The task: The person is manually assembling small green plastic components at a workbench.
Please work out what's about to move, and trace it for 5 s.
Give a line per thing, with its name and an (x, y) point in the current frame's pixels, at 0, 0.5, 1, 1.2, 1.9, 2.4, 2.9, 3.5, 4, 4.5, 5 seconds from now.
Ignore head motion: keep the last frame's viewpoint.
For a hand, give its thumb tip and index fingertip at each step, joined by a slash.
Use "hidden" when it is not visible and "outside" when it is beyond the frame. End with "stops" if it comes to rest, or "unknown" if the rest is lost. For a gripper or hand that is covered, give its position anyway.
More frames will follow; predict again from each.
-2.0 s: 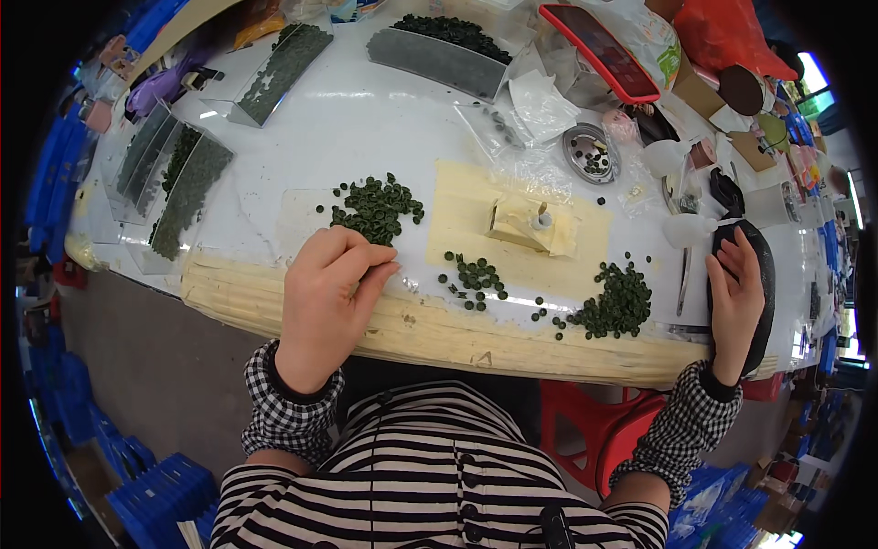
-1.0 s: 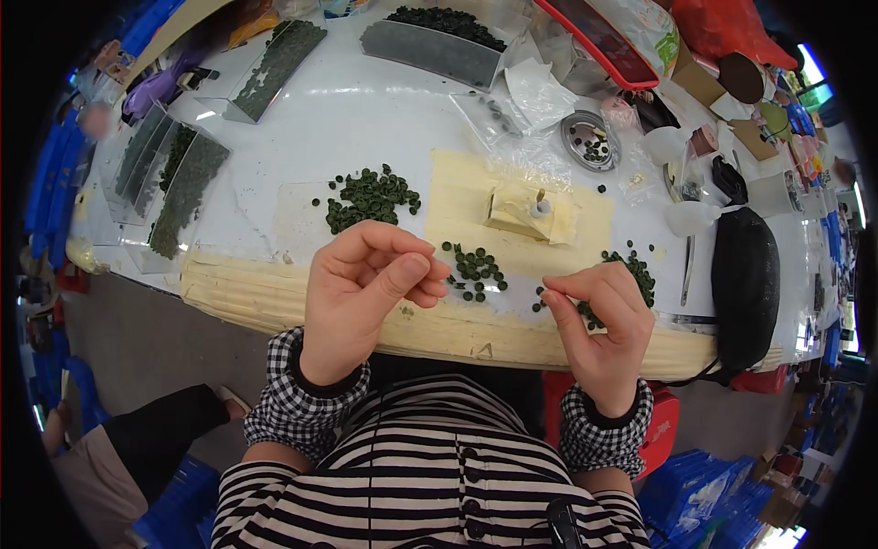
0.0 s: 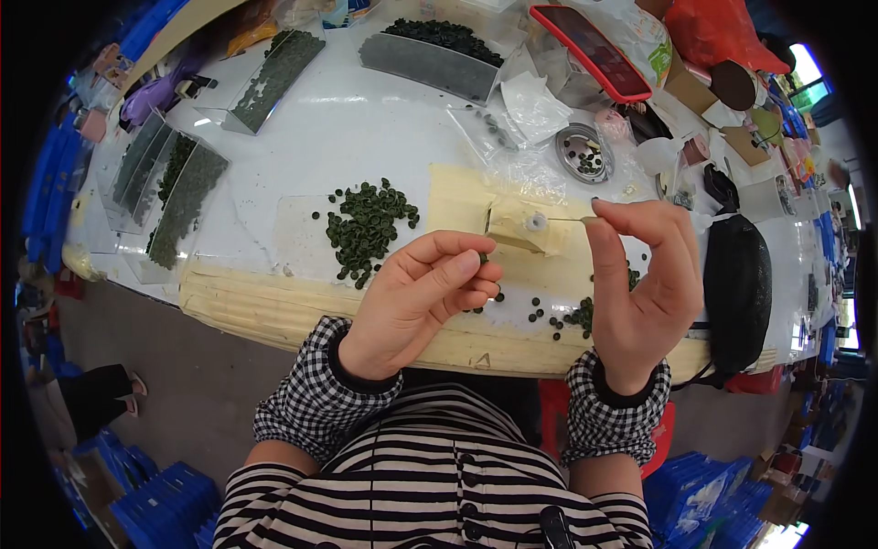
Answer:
glue applicator needle: (576, 220) (529, 250) (534, 246) (565, 218) (547, 210) stops
small green plastic cap: (483, 257) (491, 270) (488, 268) (485, 267) (462, 271) (475, 286) (502, 303) (505, 303) (509, 302) (511, 303) (501, 302)
small green plastic disc: (535, 301) (535, 301) (535, 301) (535, 301) hidden hidden (511, 299) (509, 302) (513, 300) (515, 303) (505, 302)
left hand: (459, 255)/(488, 243) (467, 260)/(498, 256) (464, 259)/(495, 258) (461, 259)/(490, 255) (441, 277)/(465, 254) (455, 289)/(475, 271) (483, 305)/(502, 292) (483, 306)/(500, 293) (491, 310)/(502, 290) (495, 316)/(507, 293) (489, 318)/(498, 289)
right hand: (586, 226)/(604, 212) (548, 237)/(548, 234) (563, 229)/(559, 226) (582, 207)/(590, 213) (553, 311)/(549, 295) (551, 302)/(558, 293) (515, 307)/(517, 293) (510, 308)/(523, 300) (508, 314)/(518, 299) (509, 313)/(523, 300) (509, 323)/(514, 301)

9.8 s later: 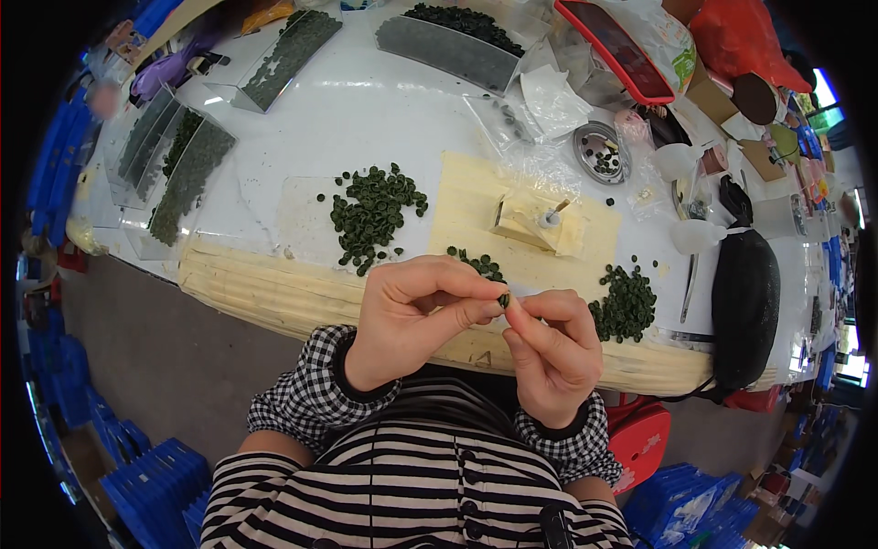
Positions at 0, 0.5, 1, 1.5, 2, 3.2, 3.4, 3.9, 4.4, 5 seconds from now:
left hand: (486, 309)/(499, 290) (485, 309)/(498, 290) (484, 307)/(498, 286) (485, 310)/(499, 289) (485, 310)/(497, 294) (389, 260)/(387, 252) (388, 255)/(383, 247) (383, 250)/(382, 244) (414, 266)/(421, 240) (475, 237)/(507, 222)

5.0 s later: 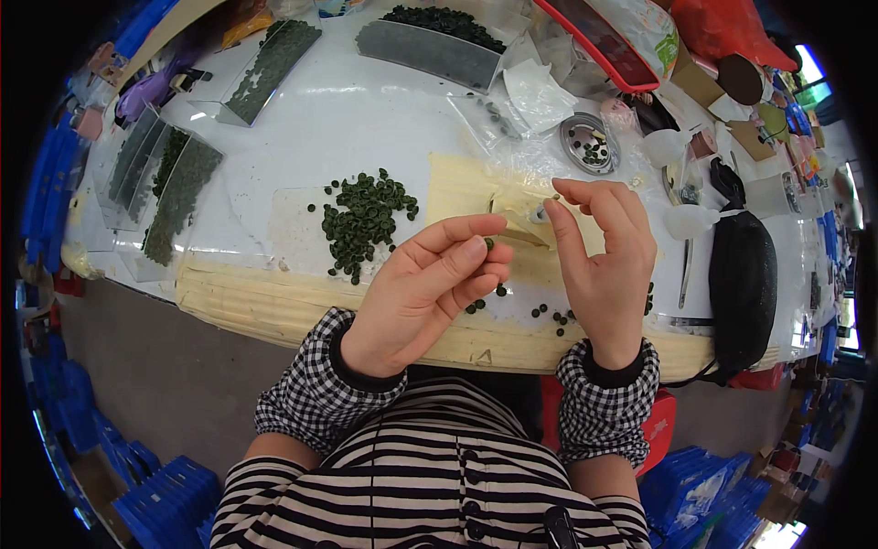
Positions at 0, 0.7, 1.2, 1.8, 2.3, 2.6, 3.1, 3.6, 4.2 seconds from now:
glue applicator needle: (551, 200) (547, 255) (552, 255) (554, 209) stops
small green plastic cap: (488, 244) (504, 275) (504, 276) (494, 260) (474, 275) (487, 293) (502, 301) (506, 297) (506, 292)
small green plastic disc: (535, 313) (535, 313) (535, 313) (535, 313) (531, 314) (536, 315) (521, 296) (512, 297) (510, 293)
left hand: (466, 237)/(497, 220) (488, 256)/(512, 278) (489, 258)/(513, 274) (475, 259)/(491, 241) (456, 280)/(472, 258) (474, 299)/(482, 275) (487, 310)/(500, 287) stops
right hand: (558, 209)/(566, 193) (569, 246)/(561, 237) (579, 240)/(570, 232) (575, 224)/(589, 209) (546, 325)/(544, 311) (533, 324)/(541, 313) (523, 306)/(519, 285) (510, 309)/(518, 293) (509, 315)/(516, 289)

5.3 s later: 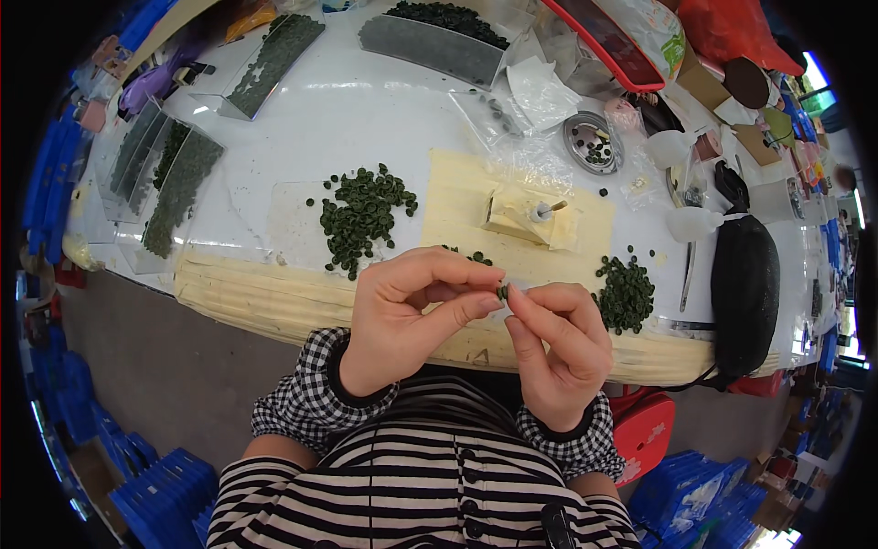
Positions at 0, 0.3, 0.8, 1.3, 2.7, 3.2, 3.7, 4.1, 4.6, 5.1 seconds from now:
small green plastic cap: (501, 292) (501, 292) (499, 290) (500, 293) (500, 296) (502, 295) (502, 294) (502, 294) (502, 292) (471, 276)
small green plastic disc: (505, 292) (505, 291) (502, 290) (501, 293) (502, 295) (502, 294) (504, 293) (504, 293) (504, 292) (473, 275)
left hand: (485, 301)/(496, 274) (480, 297)/(495, 280) (483, 300)/(497, 277) (479, 298)/(493, 282) (482, 302)/(496, 285) (481, 298)/(497, 285) (484, 300)/(495, 280) (477, 298)/(494, 282) (481, 297)/(499, 280) (454, 282)/(464, 267)

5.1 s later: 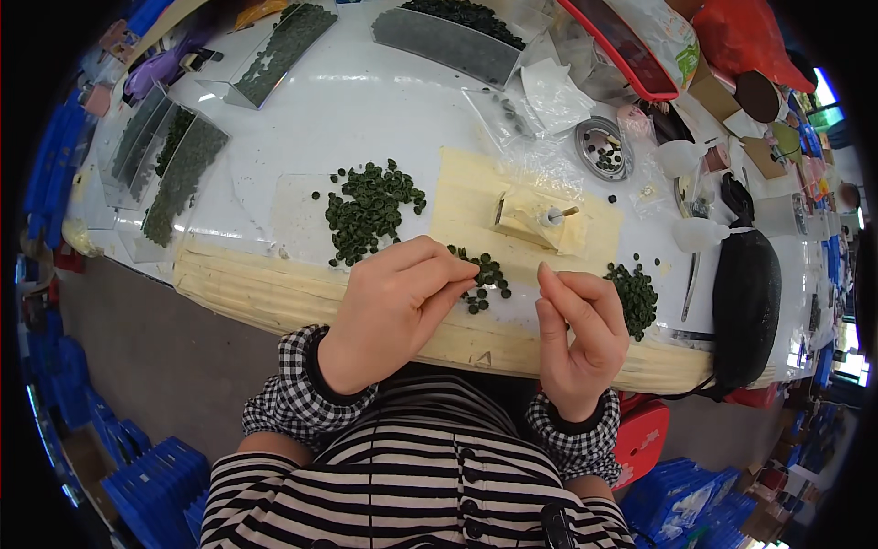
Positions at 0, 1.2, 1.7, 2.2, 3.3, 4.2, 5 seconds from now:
glue applicator needle: (568, 211) (568, 211) (570, 211) (589, 261) (580, 220) (568, 213) (568, 213)
small green plastic cap: hidden hidden (486, 255) (497, 268) (502, 284) (483, 280) (513, 295)
small green plastic disc: hidden hidden (551, 304) (551, 304) (551, 304) hidden (523, 295)
left hand: (459, 282)/(470, 268) (394, 237)/(386, 227) (460, 245)/(492, 242) (473, 261)/(507, 255) (483, 272)/(507, 276) (460, 278)/(488, 261) (489, 287)/(514, 289)
right hand: (536, 301)/(542, 267) (560, 299)/(565, 288) (577, 218)/(585, 203) (608, 266)/(619, 251) (595, 217)/(604, 219) (559, 303)/(566, 299) (524, 303)/(530, 290)

